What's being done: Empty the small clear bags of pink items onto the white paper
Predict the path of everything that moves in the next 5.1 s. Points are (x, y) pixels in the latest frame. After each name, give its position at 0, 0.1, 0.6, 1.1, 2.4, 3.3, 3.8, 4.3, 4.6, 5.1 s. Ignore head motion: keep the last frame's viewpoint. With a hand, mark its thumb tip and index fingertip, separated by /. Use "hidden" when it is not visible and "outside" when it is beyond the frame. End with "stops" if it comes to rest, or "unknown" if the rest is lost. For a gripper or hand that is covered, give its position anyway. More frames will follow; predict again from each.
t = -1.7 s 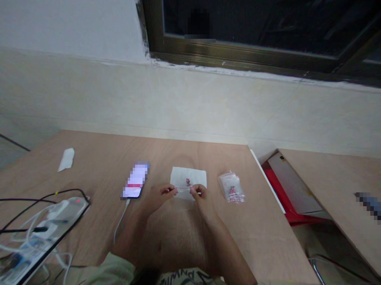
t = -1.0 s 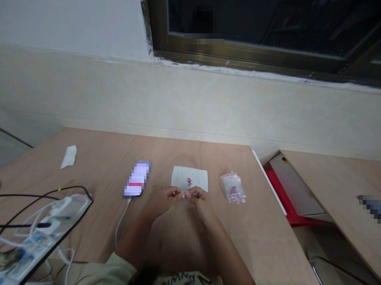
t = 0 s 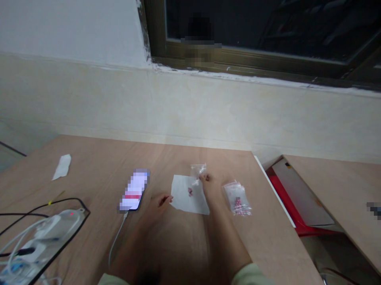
small clear zip bag: (237, 198) (237, 198) (234, 195) (202, 200) (181, 227) (181, 210) (176, 202) (178, 197) (180, 195) (183, 207)
left hand: (172, 197)/(174, 200) (170, 200)/(172, 203) (169, 203)/(172, 203) (177, 199)/(180, 197) (181, 219)/(182, 225) (170, 208)/(171, 209) (169, 201)/(166, 208) (169, 197)/(165, 204) (171, 195)/(167, 200) (168, 204)/(169, 201)
right hand: (200, 175)/(200, 180) (202, 167)/(202, 170) (234, 191)/(240, 188) (211, 195)/(208, 195) (181, 214)/(185, 224) (184, 207)/(180, 205) (188, 203)/(189, 204) (189, 200)/(190, 206) (189, 199)/(191, 205) (195, 198)/(193, 200)

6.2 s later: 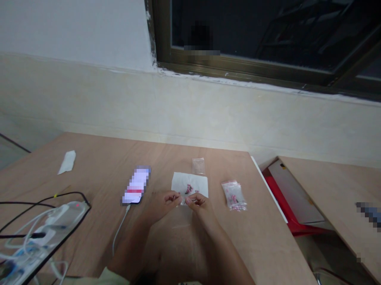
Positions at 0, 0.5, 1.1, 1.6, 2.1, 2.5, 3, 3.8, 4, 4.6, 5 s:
small clear zip bag: (182, 212) (181, 210) (199, 164) stops
small clear zip bag: (234, 196) (234, 196) (234, 196) (233, 193) (194, 201) (184, 200) (177, 204) (181, 194) (177, 192) (179, 191) (181, 189)
left hand: (181, 198)/(181, 204) (178, 195)/(179, 201) (166, 184)/(168, 187) (169, 193)/(172, 195) (185, 200)/(188, 198) (181, 202)/(175, 206) (171, 197)/(165, 204) (172, 198)/(169, 201) (171, 194)/(167, 197) (170, 192)/(167, 198) (172, 190)/(168, 195)
right hand: (187, 199)/(187, 201) (191, 200)/(190, 206) (207, 164)/(211, 163) (232, 197)/(228, 195) (204, 196)/(200, 198) (187, 198)/(188, 202) (185, 202)/(187, 210) (191, 190)/(190, 191) (187, 194)/(188, 198) stops

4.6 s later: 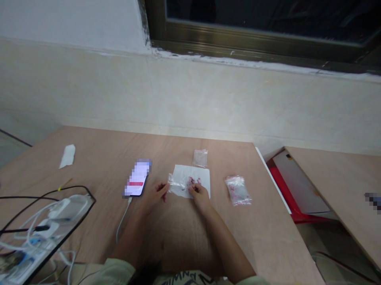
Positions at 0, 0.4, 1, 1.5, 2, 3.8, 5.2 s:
small clear zip bag: (180, 184) (181, 182) (184, 190) (186, 204) (187, 198) (200, 159) (200, 159)
small clear zip bag: (238, 190) (238, 190) (238, 190) (238, 190) (238, 190) (238, 188) (184, 194)
left hand: (171, 185)/(167, 191) (173, 183)/(169, 188) (175, 185)/(176, 182) (181, 192)/(182, 195) (186, 186)/(184, 191) (170, 187)/(171, 192) (181, 195)/(179, 198)
right hand: (189, 187)/(191, 192) (191, 185)/(191, 190) (193, 186)/(190, 186) (194, 193)/(196, 197) (191, 186)/(191, 189) (238, 193)/(236, 190) (188, 189)/(189, 194)

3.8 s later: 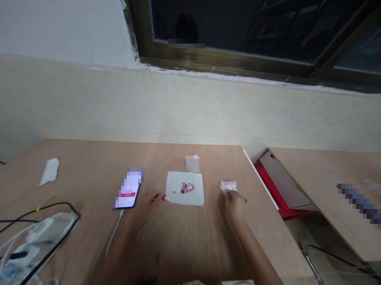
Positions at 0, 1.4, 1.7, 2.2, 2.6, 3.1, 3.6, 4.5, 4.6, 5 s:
small clear zip bag: (229, 189) (177, 199) (173, 212) (173, 219) (174, 203) (172, 197) (170, 194) (171, 191) (172, 191) (175, 187)
left hand: (163, 195)/(165, 200) (174, 201)/(173, 204) (174, 208)/(172, 214) (175, 208)/(172, 219) (170, 201)/(168, 210) (165, 198)/(164, 206) (162, 195)/(162, 200) (165, 190)/(161, 201) (166, 189)/(162, 199) (169, 184)/(166, 194)
right hand: (229, 194)/(228, 192) (181, 194)/(183, 199) (173, 201)/(176, 209) (176, 210)/(178, 218) (178, 199)/(178, 198) (177, 194)/(178, 192) (179, 195)/(182, 198) (180, 195)/(183, 197) stops

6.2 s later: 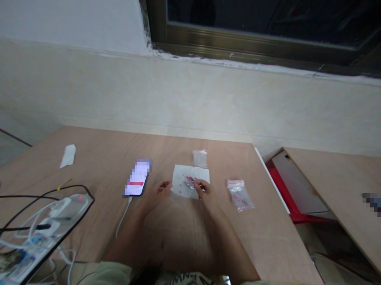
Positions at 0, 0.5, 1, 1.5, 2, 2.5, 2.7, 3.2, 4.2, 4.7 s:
small clear zip bag: (183, 188) (182, 193) (183, 200) (185, 197) (199, 157) stops
small clear zip bag: (240, 194) (240, 194) (240, 194) (240, 194) (240, 194) (237, 190) (237, 191) (237, 192) (185, 195) (180, 188)
left hand: (173, 186)/(174, 184) (179, 182)/(179, 185) (179, 189)/(179, 194) (180, 186)/(180, 191) (166, 180)/(168, 188) (166, 184)/(167, 190) (166, 184)/(167, 191) (167, 184)/(166, 191) (182, 196)/(181, 200) (174, 183)/(171, 189)
right hand: (194, 182)/(192, 184) (190, 182)/(192, 186) (184, 189)/(186, 193) (188, 185)/(189, 189) (202, 157)/(203, 162) (233, 192)/(233, 191) (234, 193)/(233, 190) (249, 189)/(246, 189) (185, 191)/(186, 198) (186, 184)/(188, 194)

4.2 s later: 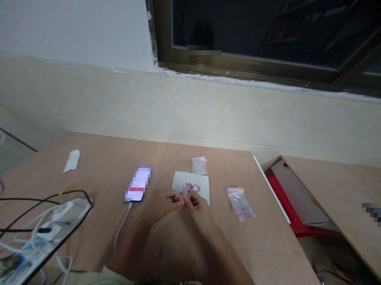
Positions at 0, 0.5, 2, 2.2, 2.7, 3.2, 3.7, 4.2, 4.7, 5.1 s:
small clear zip bag: (185, 199) (180, 192) (176, 191) (177, 190) (179, 189) (182, 185) (187, 188) (185, 206) (186, 200) (186, 203)
left hand: (182, 201)/(180, 206) (175, 188)/(171, 195) (171, 190)/(168, 196) (170, 190)/(169, 195) (171, 189)/(166, 198) (176, 182)/(173, 191) (175, 193)/(173, 197) (181, 195)/(182, 196) (183, 190)/(183, 194) (180, 191)/(180, 195)
right hand: (185, 196)/(186, 204) (186, 189)/(188, 199) (186, 194)/(187, 198) (188, 194)/(188, 199) (189, 193)/(189, 198) (189, 189)/(189, 196) (195, 187)/(192, 190) (194, 195)/(194, 197) (190, 189)/(190, 193) (189, 191)/(189, 194)

